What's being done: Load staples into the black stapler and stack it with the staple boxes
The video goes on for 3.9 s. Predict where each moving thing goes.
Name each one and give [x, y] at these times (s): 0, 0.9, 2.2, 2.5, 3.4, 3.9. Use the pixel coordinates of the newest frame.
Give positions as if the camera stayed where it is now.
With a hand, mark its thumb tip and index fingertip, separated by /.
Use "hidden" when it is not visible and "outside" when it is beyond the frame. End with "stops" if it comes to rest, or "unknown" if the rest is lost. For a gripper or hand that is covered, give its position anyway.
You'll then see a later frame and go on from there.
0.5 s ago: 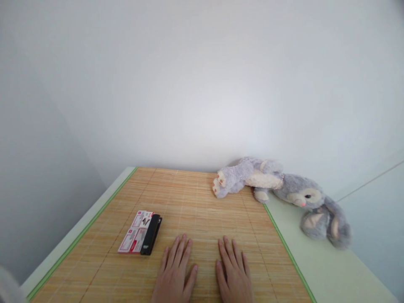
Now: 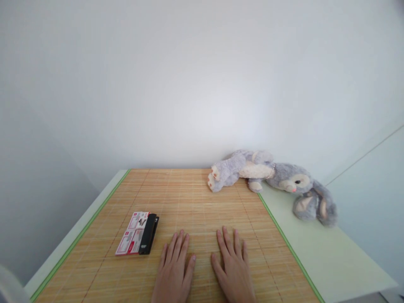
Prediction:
black stapler: [148, 233] [148, 233] [148, 233] [148, 233] [150, 232] [187, 228]
left hand: [190, 258]/[190, 236] [193, 259]/[191, 235] [193, 259]/[192, 235] [192, 258]/[191, 235] [189, 278]/[192, 253] [179, 286]/[181, 263]
right hand: [215, 254]/[219, 232] [212, 260]/[214, 235] [210, 258]/[212, 235] [210, 254]/[212, 232] [142, 236]/[162, 212] [187, 236]/[180, 228]

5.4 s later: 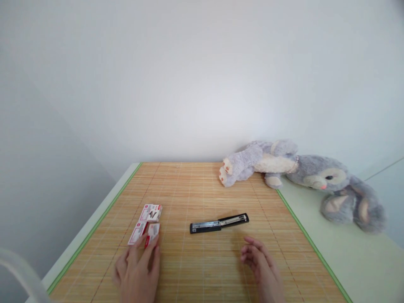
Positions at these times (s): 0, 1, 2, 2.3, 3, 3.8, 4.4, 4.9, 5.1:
black stapler: [219, 224] [219, 224] [219, 224] [219, 224] [218, 223] [225, 233] [224, 234] [217, 233] [211, 233]
red and white staple box with grey picture: [152, 234] [220, 251] [214, 253] [220, 252] stops
silver strip of staples: hidden hidden [218, 245] [218, 246] [218, 250] [209, 234] hidden hidden hidden
left hand: [156, 250]/[157, 239] [202, 257]/[205, 247] [205, 262]/[205, 250] [205, 263]/[206, 246] [196, 235]/[195, 219] [204, 245]/[206, 232] stops
right hand: [252, 246]/[247, 240] [230, 246]/[234, 258] [225, 250]/[223, 252] [232, 260]/[228, 244] [220, 255]/[215, 252] [213, 238]/[210, 232] [242, 237]/[234, 215] [228, 230]/[225, 222] [210, 238]/[206, 229]

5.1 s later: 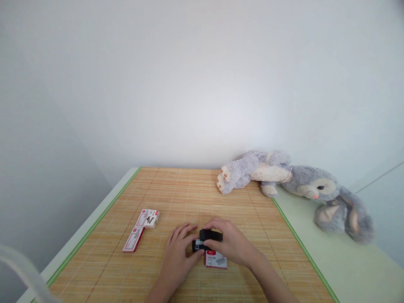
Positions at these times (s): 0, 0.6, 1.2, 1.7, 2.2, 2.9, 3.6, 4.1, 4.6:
black stapler: [208, 240] [224, 233] [221, 241] [214, 242] stops
red and white staple box with grey picture: [216, 259] [224, 261] [197, 251] [203, 252] [203, 252] hidden hidden hidden hidden
white staple box with pink border: [133, 240] [133, 240] [133, 240] [134, 239] [190, 244] [203, 250] [203, 250] hidden hidden
white staple box with pink border: [142, 218] [142, 218] [142, 218] [142, 218] [142, 218] [142, 218] [152, 233] [203, 249] [203, 249]
white staple box with stapler picture: [151, 219] [151, 219] [151, 219] [151, 219] [151, 219] [151, 219] [151, 219] [151, 219] [170, 221]
left hand: [201, 251]/[203, 238] [210, 277]/[234, 260] [195, 263]/[202, 238] [144, 235]/[132, 225] [193, 248]/[188, 234] [192, 250]/[192, 224] [151, 245]/[151, 223] [198, 264]/[207, 231] [172, 213]/[171, 213]
right hand: [208, 245]/[204, 236] [218, 227]/[220, 225] [222, 232]/[218, 228] [224, 236]/[219, 228] [224, 236]/[218, 227] [220, 238]/[217, 227] [221, 238]/[217, 227] [222, 238]/[218, 227] [205, 266]/[219, 233]

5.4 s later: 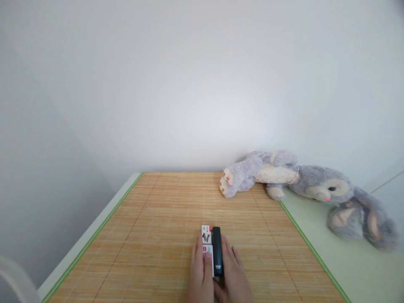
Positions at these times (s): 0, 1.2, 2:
black stapler: [217, 251] [277, 242] [276, 242]
white staple box with pink border: [208, 259] [269, 248] [269, 248]
white staple box with stapler picture: [206, 235] [261, 226] [260, 227]
left hand: [205, 252]/[200, 235] [259, 255]/[259, 225] [254, 257]/[252, 229]
right hand: [214, 277]/[219, 239] [275, 263]/[273, 234] [275, 263]/[278, 233]

